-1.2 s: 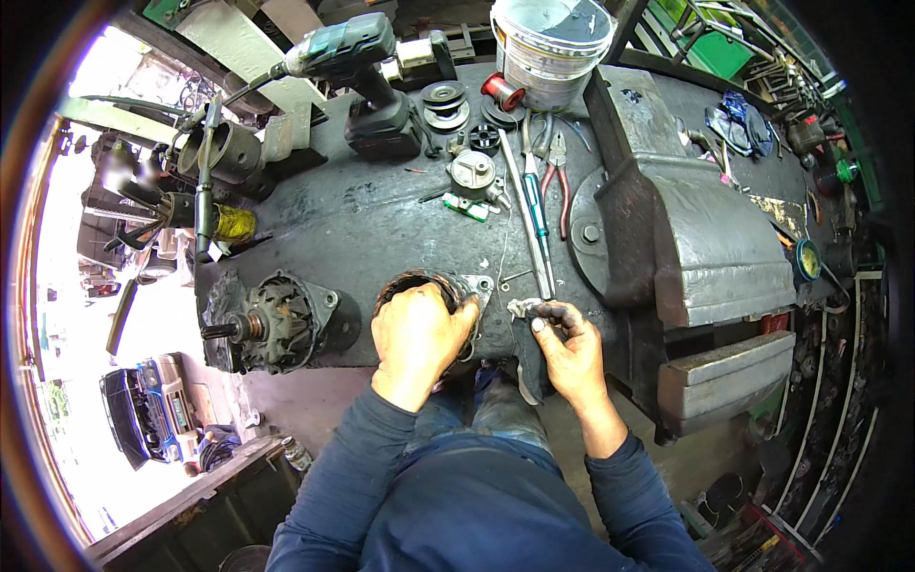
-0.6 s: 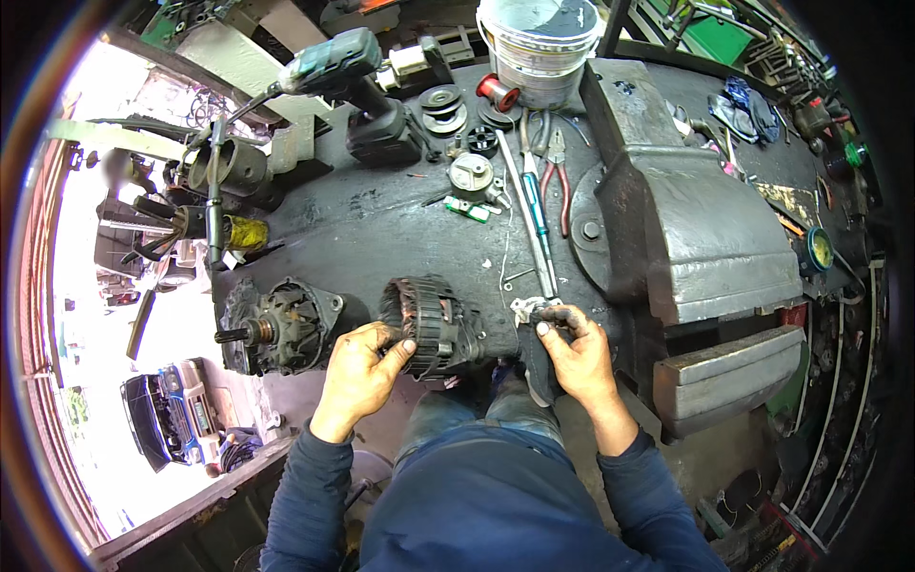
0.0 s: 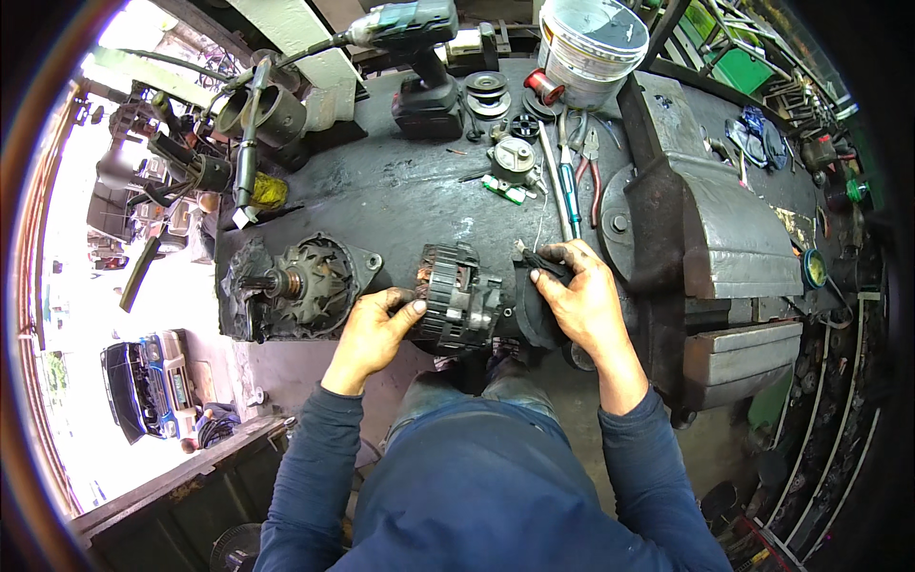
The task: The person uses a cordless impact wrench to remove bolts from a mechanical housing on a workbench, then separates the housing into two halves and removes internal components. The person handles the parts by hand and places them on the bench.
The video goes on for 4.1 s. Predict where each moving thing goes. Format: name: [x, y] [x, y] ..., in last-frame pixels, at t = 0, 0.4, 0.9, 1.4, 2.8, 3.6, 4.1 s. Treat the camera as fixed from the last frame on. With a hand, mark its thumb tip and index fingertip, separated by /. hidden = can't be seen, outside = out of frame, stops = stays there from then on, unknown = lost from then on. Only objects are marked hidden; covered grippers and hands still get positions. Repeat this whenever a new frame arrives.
alternator housing half with copper stator: [456, 299] [457, 305] [461, 268] [454, 261] [442, 286] [425, 289] [424, 298]
black rag: [535, 306] [548, 335] [555, 356] [558, 351] [556, 329] [584, 281] [584, 281]
left hand: [422, 303]/[422, 303] [426, 318]/[424, 317] [428, 250]/[429, 266] [411, 240]/[422, 251] [380, 302]/[397, 293] [367, 304]/[381, 294] [367, 309]/[391, 301]
right hand: [540, 275]/[547, 258] [557, 301]/[562, 287] [571, 329]/[577, 316] [569, 325]/[575, 313] [561, 306]/[564, 292] [510, 301]/[520, 268] [463, 330]/[472, 298]

